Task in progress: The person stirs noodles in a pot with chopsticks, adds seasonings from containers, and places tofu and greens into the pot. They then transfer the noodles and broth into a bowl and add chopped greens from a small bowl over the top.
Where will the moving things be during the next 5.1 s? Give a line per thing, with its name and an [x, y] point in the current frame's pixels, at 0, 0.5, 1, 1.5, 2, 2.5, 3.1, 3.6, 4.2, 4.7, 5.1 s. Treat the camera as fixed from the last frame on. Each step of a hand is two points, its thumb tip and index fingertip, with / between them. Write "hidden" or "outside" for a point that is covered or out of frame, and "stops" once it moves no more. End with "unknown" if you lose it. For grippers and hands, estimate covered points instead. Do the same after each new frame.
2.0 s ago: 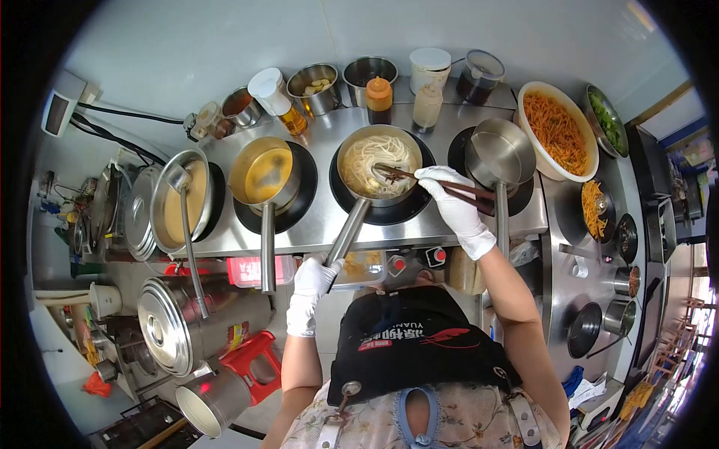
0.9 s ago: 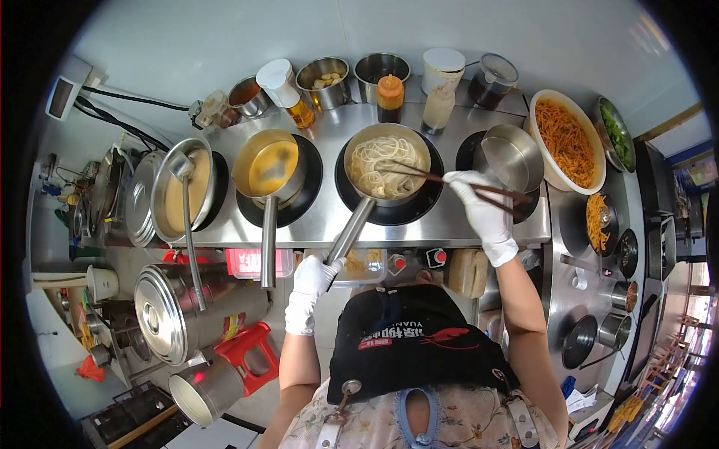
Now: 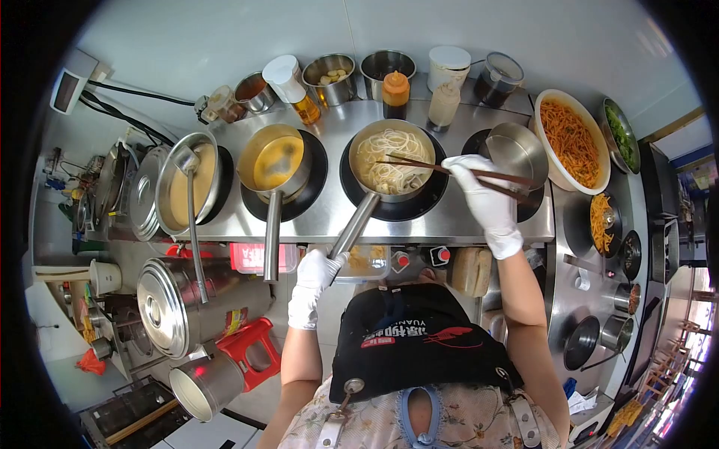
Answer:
long brown wooden chopsticks: [456, 173] [458, 183] [458, 182] [460, 193] [478, 180] [463, 190] [490, 215] [490, 219] [444, 206] [445, 203] [478, 212]
right hand: [454, 169]/[451, 166] [449, 179]/[447, 177] [452, 176]/[451, 175] [453, 182]/[450, 184] [469, 172]/[467, 172] [455, 187]/[453, 183] [493, 213]/[491, 207] [497, 220]/[495, 213] [432, 207]/[431, 195] [433, 203]/[431, 195] [481, 213]/[479, 205]

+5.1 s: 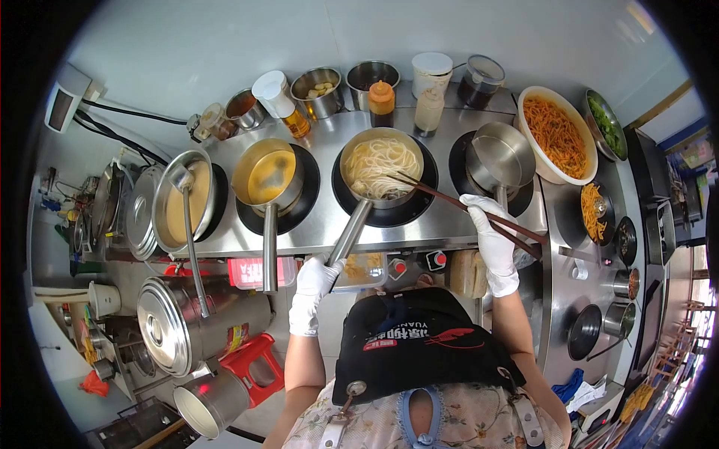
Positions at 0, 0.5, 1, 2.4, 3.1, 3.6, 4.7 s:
long brown wooden chopsticks: [467, 209] [468, 212] [469, 213] [432, 193] [478, 189] [446, 173] [442, 174]
right hand: [470, 209]/[468, 202] [468, 215]/[467, 205] [469, 215]/[468, 205] [420, 198]/[417, 189] [464, 183]/[459, 181] [432, 172]/[430, 167] [433, 177]/[431, 168]

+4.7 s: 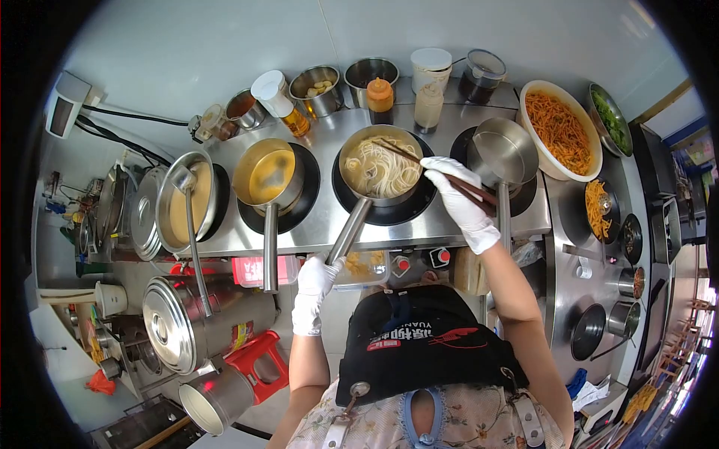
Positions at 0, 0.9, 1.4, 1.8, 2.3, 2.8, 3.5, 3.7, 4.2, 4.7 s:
long brown wooden chopsticks: [438, 173] [433, 184] [431, 189] [448, 185] [450, 182] [438, 191] [465, 192] [471, 204] stops
right hand: [429, 175]/[427, 166] [420, 183]/[417, 178] [423, 189]/[418, 183] [437, 183]/[435, 178] [438, 181]/[438, 171] [427, 190]/[428, 182] [457, 188]/[456, 181] [468, 202]/[469, 194] [476, 204]/[477, 196] [477, 207]/[478, 200]

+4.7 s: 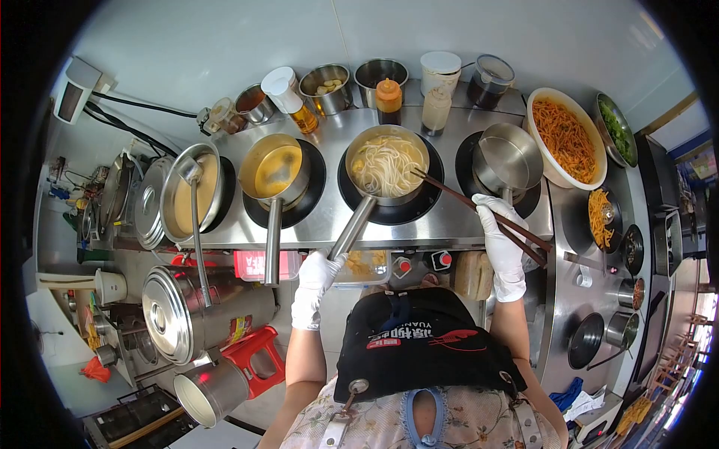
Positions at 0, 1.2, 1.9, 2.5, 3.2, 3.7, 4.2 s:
long brown wooden chopsticks: [479, 209] [478, 210] [478, 211] [478, 211] [431, 190] [468, 187] [432, 187]
right hand: [480, 209]/[481, 202] [479, 211]/[481, 203] [479, 213]/[480, 204] [480, 213]/[480, 205] [422, 195]/[419, 185] [461, 184]/[459, 179] [420, 187]/[417, 181]

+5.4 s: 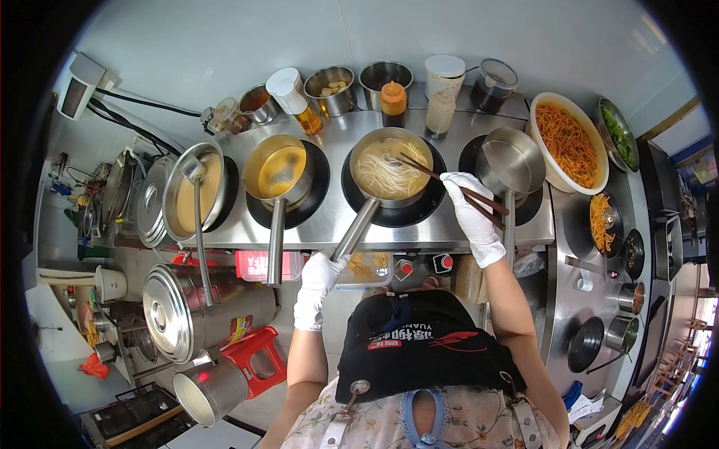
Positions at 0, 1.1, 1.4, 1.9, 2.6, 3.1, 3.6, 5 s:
long brown wooden chopsticks: hidden [453, 188] [456, 200] [464, 188] [475, 185] [459, 185] [460, 183] [469, 189]

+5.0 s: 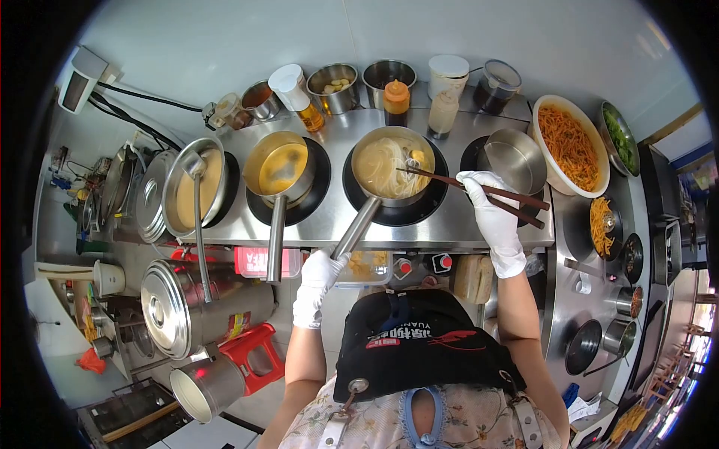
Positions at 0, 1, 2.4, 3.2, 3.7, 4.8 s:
long brown wooden chopsticks: [472, 190] [486, 208] [491, 212] [493, 216] [489, 224] [456, 234]
left hand: [348, 256]/[333, 253] [348, 255]/[333, 257] [349, 255]/[335, 253] [343, 253]/[334, 253] [343, 251]/[330, 254] [347, 257]/[330, 235]
right hand: [466, 182]/[464, 180] [487, 203]/[486, 197] [493, 210]/[492, 202] [495, 212]/[492, 207] [492, 220]/[490, 212] [451, 235]/[452, 225]

